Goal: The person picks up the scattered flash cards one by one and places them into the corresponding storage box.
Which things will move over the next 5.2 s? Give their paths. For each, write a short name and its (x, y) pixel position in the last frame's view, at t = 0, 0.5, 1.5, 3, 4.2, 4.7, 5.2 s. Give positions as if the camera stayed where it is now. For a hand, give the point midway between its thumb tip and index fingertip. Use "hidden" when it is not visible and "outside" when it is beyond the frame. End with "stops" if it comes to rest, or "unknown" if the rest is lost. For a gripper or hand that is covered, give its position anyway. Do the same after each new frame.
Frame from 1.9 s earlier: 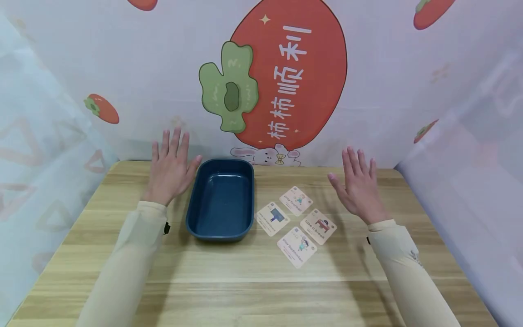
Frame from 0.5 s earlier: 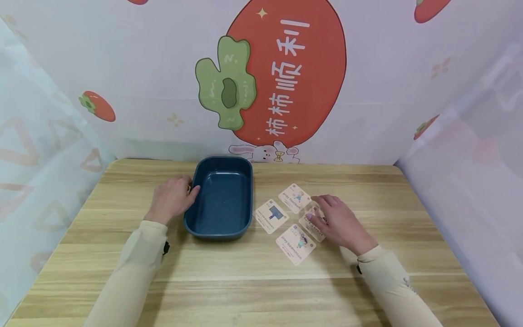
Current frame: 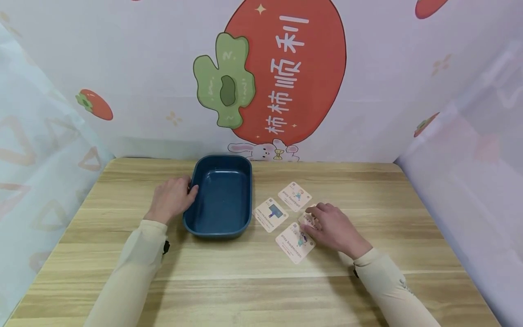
right hand: (306, 222) (299, 233) (297, 243) (298, 244) (307, 246) (307, 238) (313, 229)

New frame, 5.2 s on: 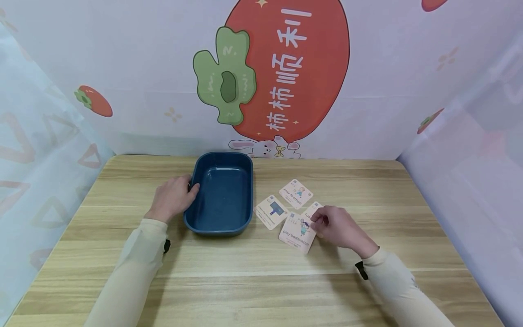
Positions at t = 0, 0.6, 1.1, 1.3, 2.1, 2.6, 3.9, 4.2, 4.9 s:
flash card with a child in teal: (297, 233) (298, 226) (289, 212) (282, 204) (254, 188) (246, 191) (226, 204) stops
right hand: (315, 228) (317, 226) (306, 213) (301, 207) (271, 189) (261, 191) (252, 193) (258, 195) (276, 201)

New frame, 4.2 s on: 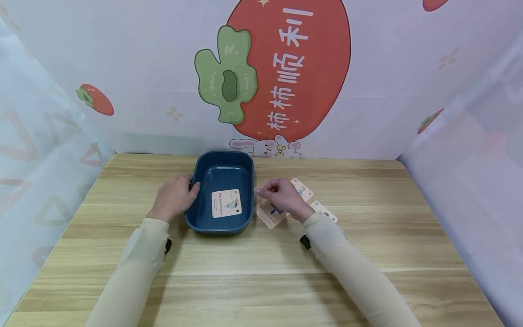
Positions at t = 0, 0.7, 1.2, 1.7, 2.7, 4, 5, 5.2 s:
right hand: (259, 194) (277, 200) (292, 203) (307, 205) (325, 222) stops

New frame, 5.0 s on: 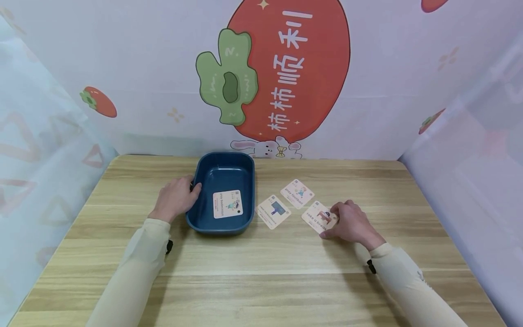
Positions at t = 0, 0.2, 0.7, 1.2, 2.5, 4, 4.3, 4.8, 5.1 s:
flash card with a brown horse: (320, 218) (320, 218) (320, 217) (321, 216) (315, 208) (308, 194) (302, 191) (292, 188) (285, 187)
right hand: (328, 226) (328, 226) (329, 224) (332, 218) (332, 216) (324, 203) (319, 200) (310, 197) (303, 196)

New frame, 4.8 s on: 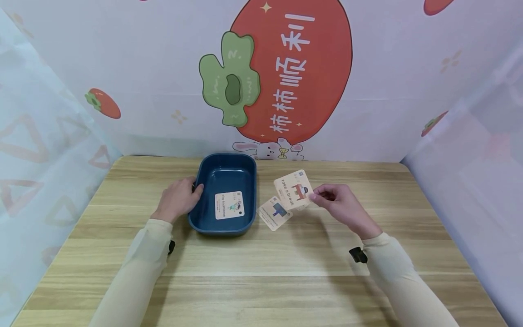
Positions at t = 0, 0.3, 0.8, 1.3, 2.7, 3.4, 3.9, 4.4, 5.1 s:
flash card with a brown horse: (293, 190) (287, 188) (276, 190) (262, 194) (245, 197) (240, 204) (238, 204) (226, 212) (226, 212)
right hand: (311, 198) (305, 198) (293, 198) (279, 200) (259, 202) (254, 203) (252, 205) (253, 203) (275, 203)

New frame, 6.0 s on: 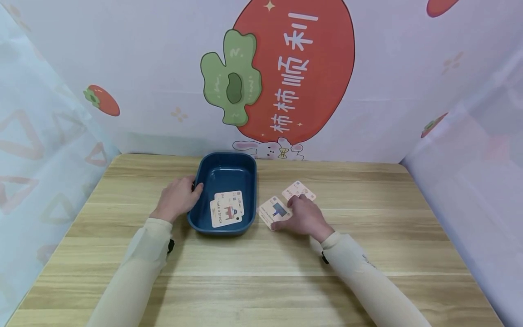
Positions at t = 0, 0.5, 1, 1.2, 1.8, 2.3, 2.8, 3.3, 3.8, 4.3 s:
flash card with a blackboard: (275, 213) (274, 213) (274, 212) (274, 212) (275, 213) (275, 211) (276, 205) (279, 198) (280, 191) (272, 188)
right hand: (280, 217) (279, 219) (281, 218) (281, 218) (287, 216) (290, 214) (291, 213) (295, 206) (295, 201) (289, 198)

